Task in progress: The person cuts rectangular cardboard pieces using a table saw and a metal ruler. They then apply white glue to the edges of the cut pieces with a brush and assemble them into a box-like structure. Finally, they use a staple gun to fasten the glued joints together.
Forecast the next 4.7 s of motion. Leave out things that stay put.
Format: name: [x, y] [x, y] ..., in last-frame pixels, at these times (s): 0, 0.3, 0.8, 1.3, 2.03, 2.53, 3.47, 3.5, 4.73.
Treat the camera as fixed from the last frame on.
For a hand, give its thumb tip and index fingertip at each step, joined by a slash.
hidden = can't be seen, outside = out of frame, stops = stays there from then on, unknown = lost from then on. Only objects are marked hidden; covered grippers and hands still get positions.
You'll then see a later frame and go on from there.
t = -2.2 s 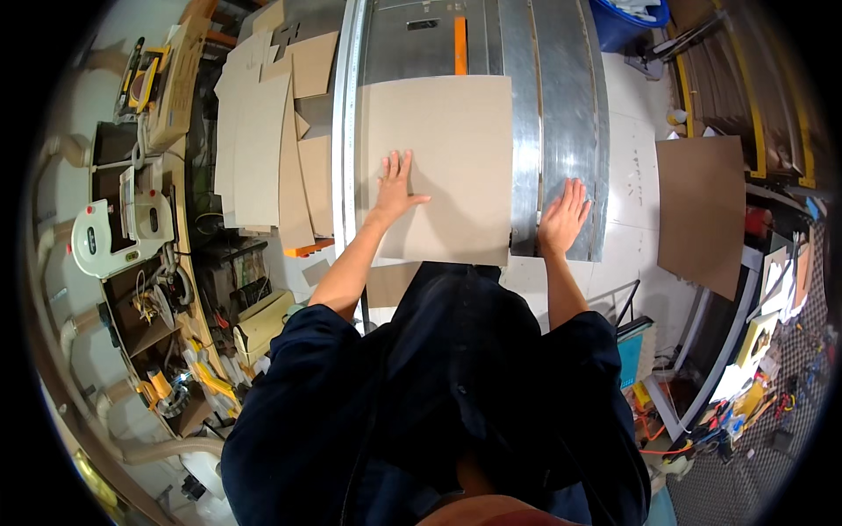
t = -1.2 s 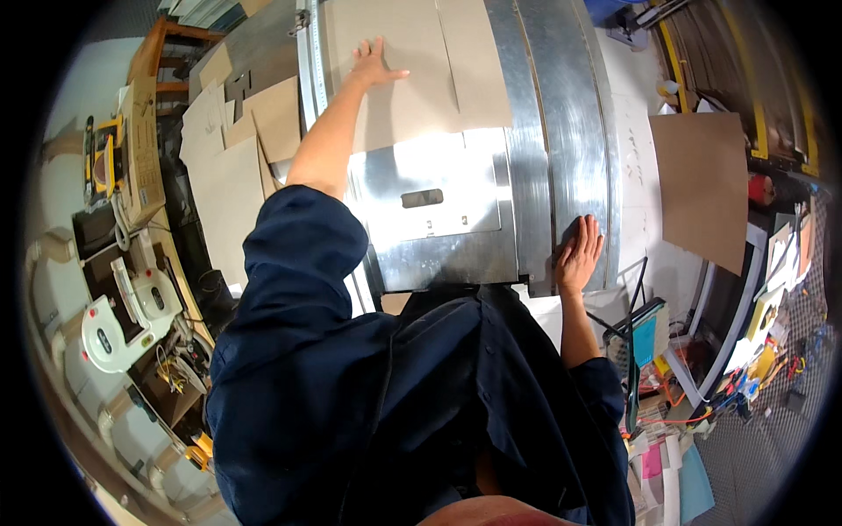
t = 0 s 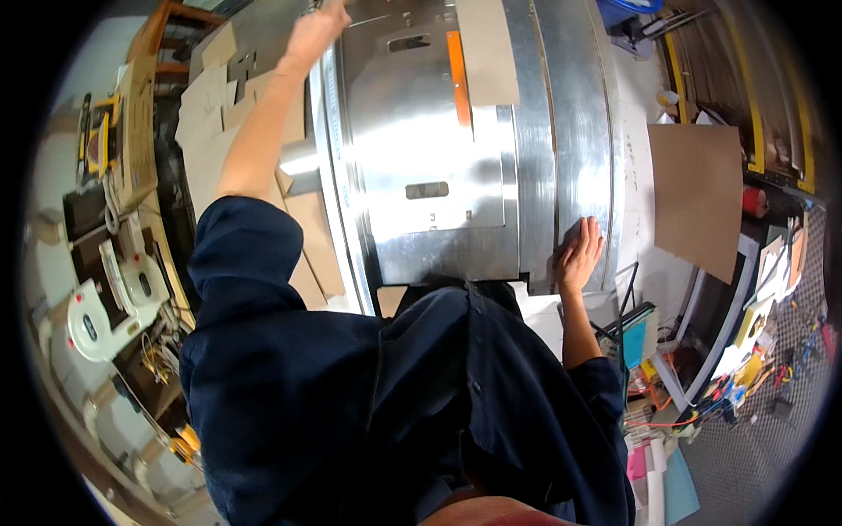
large rectangular cardboard sheet: [458, 92] [495, 145] [547, 236] [529, 252] [529, 252] [529, 252] [529, 252] [529, 252] [473, 265]
metal saw fence with ruler: [334, 158] [334, 158] [334, 158] [374, 218] [376, 246] [371, 251] [362, 257] [362, 258] [331, 115]
left hand: [342, 19]/[339, 4] [283, 210]/[267, 190] [503, 318]/[522, 312] [339, 204]/[330, 181] [339, 211]/[329, 186] [341, 212]/[329, 186] [342, 214]/[328, 185] [342, 214]/[328, 185] [492, 292]/[467, 252]
right hand: [576, 242]/[586, 219] [579, 235]/[588, 215] [589, 294]/[586, 281] [396, 344]/[407, 324] [376, 336]/[397, 312] [376, 337]/[397, 313] [373, 336]/[394, 316] [373, 336]/[393, 316] [469, 337]/[462, 338]

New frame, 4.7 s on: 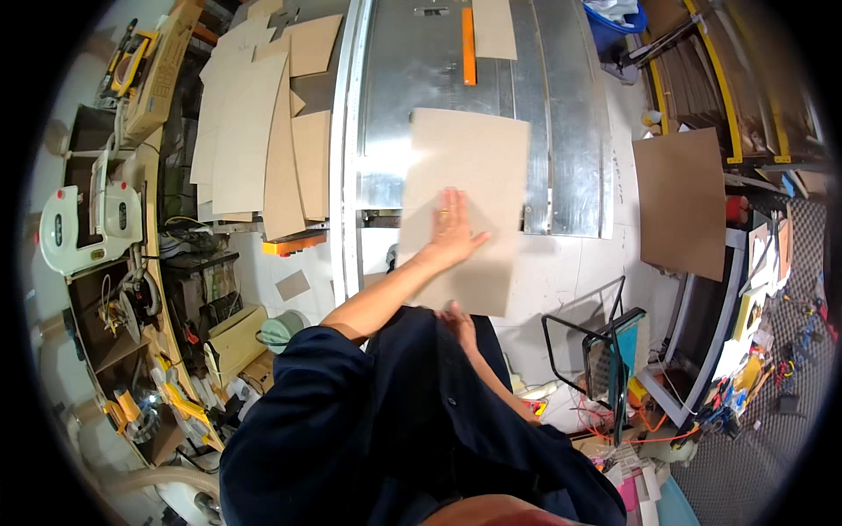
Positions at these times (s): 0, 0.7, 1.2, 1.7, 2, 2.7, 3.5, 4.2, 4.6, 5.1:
large rectangular cardboard sheet: [466, 208] [417, 136] [416, 57] [422, 24] [420, 13] [253, 75] [339, 337] [352, 307] stops
left hand: [485, 235]/[461, 188] [423, 158]/[410, 112] [425, 57]/[413, 23] outside [400, 34]/[407, 3] [182, 139]/[190, 134] [363, 364]/[362, 361] [382, 359]/[388, 359] [404, 361]/[408, 362] [430, 373]/[432, 375]
right hand: [455, 300]/[447, 303] [568, 207]/[573, 194] [579, 189]/[593, 172] [583, 192]/[594, 179] [581, 193]/[593, 179] [581, 184]/[592, 169] [603, 213]/[611, 193] [608, 290]/[625, 270] [619, 196]/[621, 167] [538, 76]/[514, 56]

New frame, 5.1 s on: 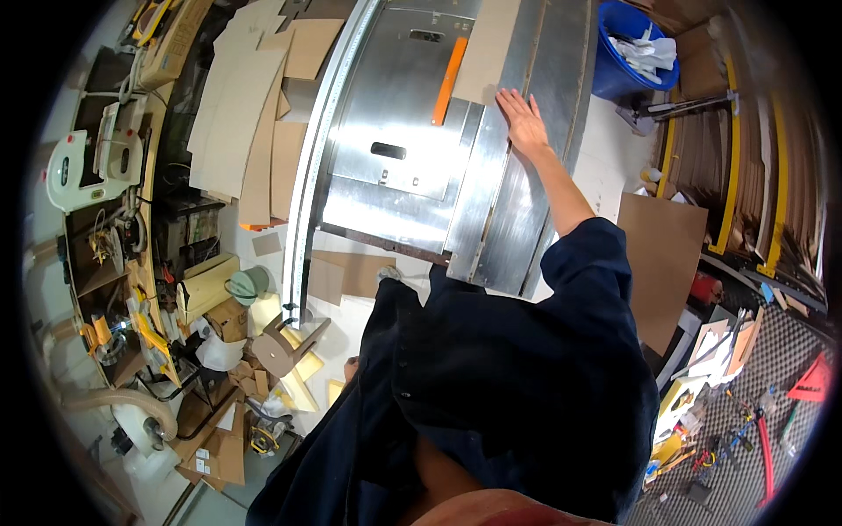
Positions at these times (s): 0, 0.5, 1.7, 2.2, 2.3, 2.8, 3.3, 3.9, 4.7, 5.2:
narrow pale cardboard offcut: [487, 47] [520, 150] [241, 139] hidden hidden hidden hidden hidden hidden hidden
long brown cardboard strip: [259, 164] [259, 164] [259, 164] [259, 164] [259, 164] [259, 164] [259, 164] [259, 164] [258, 159] [413, 260]
left hand: [360, 355]/[362, 357] [363, 335]/[362, 337] [252, 202]/[246, 186] [231, 150]/[236, 113] unknown
right hand: [519, 120]/[500, 95] [520, 242]/[524, 226] [367, 281]/[375, 257] unknown

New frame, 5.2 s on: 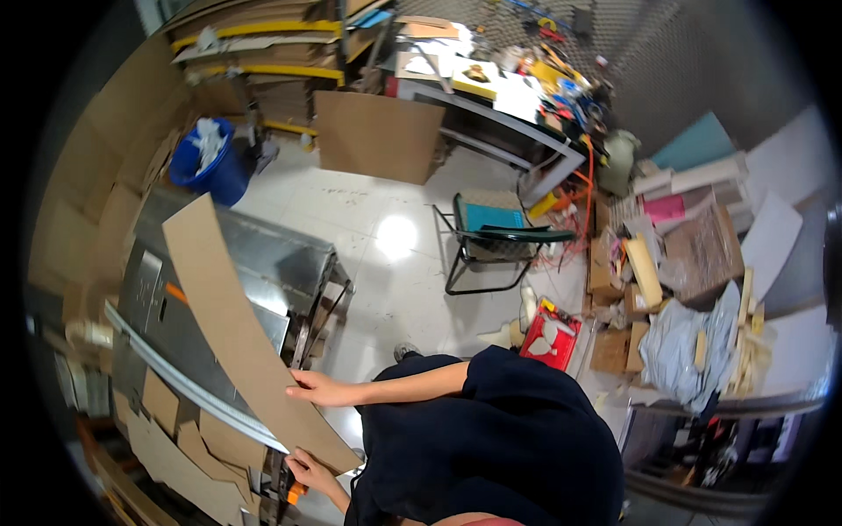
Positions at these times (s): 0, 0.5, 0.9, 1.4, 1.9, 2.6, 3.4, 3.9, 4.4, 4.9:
metal saw fence with ruler: [191, 392] [191, 392] [191, 392] [191, 392] [229, 421] [238, 415] [242, 410] [244, 411] [248, 413] [251, 413]
long brown cardboard strip: [243, 342] [313, 299] [302, 307] [287, 311] [289, 336] stops
left hand: [294, 450]/[301, 456] [300, 405]/[299, 407] [279, 441]/[270, 438] [241, 430]/[232, 433] [239, 418]/[227, 415] [242, 416]/[229, 411] stops
right hand: [286, 392]/[278, 383] [330, 345]/[319, 338] [307, 338]/[303, 332] [297, 323]/[309, 328] [318, 449]/[319, 431] [307, 444]/[306, 419] [305, 445]/[306, 418] [304, 446]/[306, 418] [307, 444]/[314, 425] [309, 445]/[315, 425]

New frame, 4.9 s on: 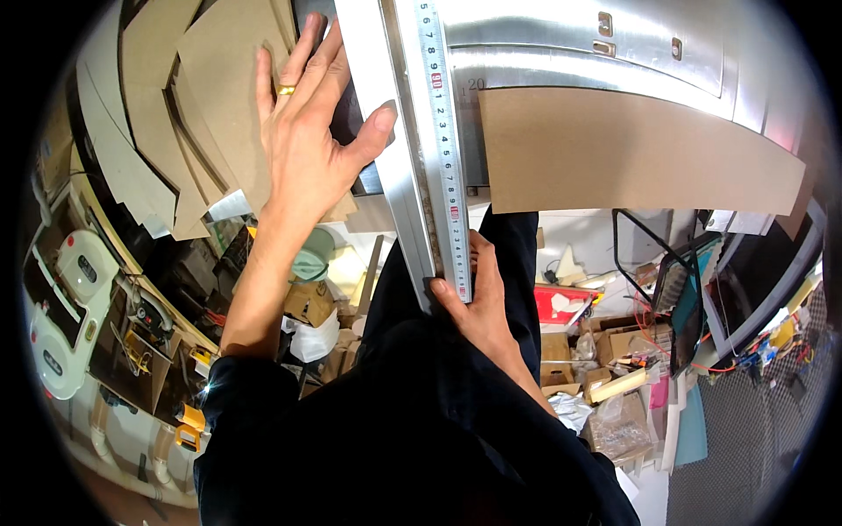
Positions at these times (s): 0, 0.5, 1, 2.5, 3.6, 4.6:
metal saw fence with ruler: [418, 125] [402, 204] hidden hidden hidden hidden
long brown cardboard strip: [639, 151] [639, 151] [683, 109] hidden [715, 138] [672, 70]
left hand: [396, 112]/[358, 36] [426, 114]/[389, 41] [592, 137]/[595, 71] unknown
right hand: [431, 284]/[465, 237] [435, 267]/[472, 227] [704, 237]/[723, 222] unknown

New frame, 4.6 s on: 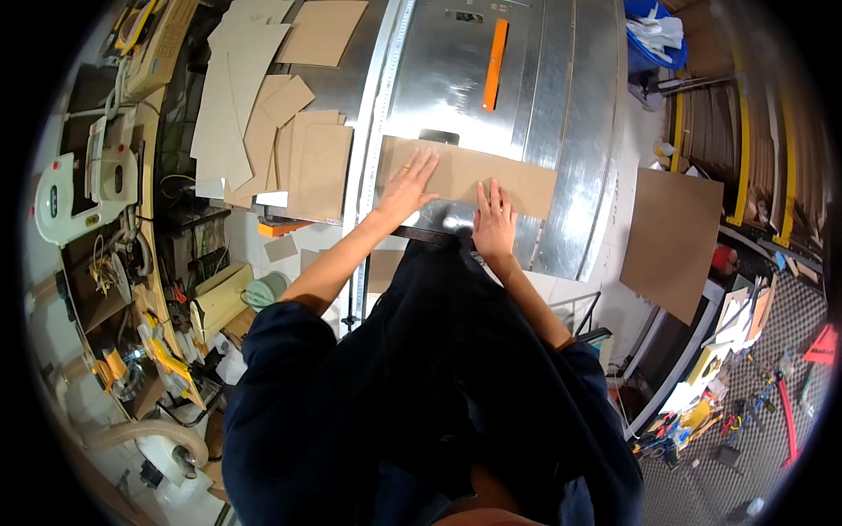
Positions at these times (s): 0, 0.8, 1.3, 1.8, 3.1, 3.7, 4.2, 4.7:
long brown cardboard strip: [467, 178] [488, 95] [496, 56] [540, 64] stops
small cardboard rectangle: hidden hidden [448, 51] [459, 15] hidden hidden hidden hidden
stack of cardboard rectangles: [318, 168] [318, 168] hidden hidden [321, 160] [347, 224] [399, 267] [472, 343]
left hand: [431, 191]/[431, 154] [443, 115]/[443, 77] [447, 75]/[448, 40] [453, 37]/[455, 5] [331, 160]/[294, 164] [312, 260]/[308, 232] [270, 241]/[287, 231] [465, 354]/[469, 326]
right hand: [480, 214]/[484, 186] [541, 224]/[555, 209] [541, 227]/[554, 210] [539, 230]/[554, 211] [531, 223]/[550, 207] [333, 254]/[347, 239] [377, 284]/[389, 282] [493, 368]/[482, 348]

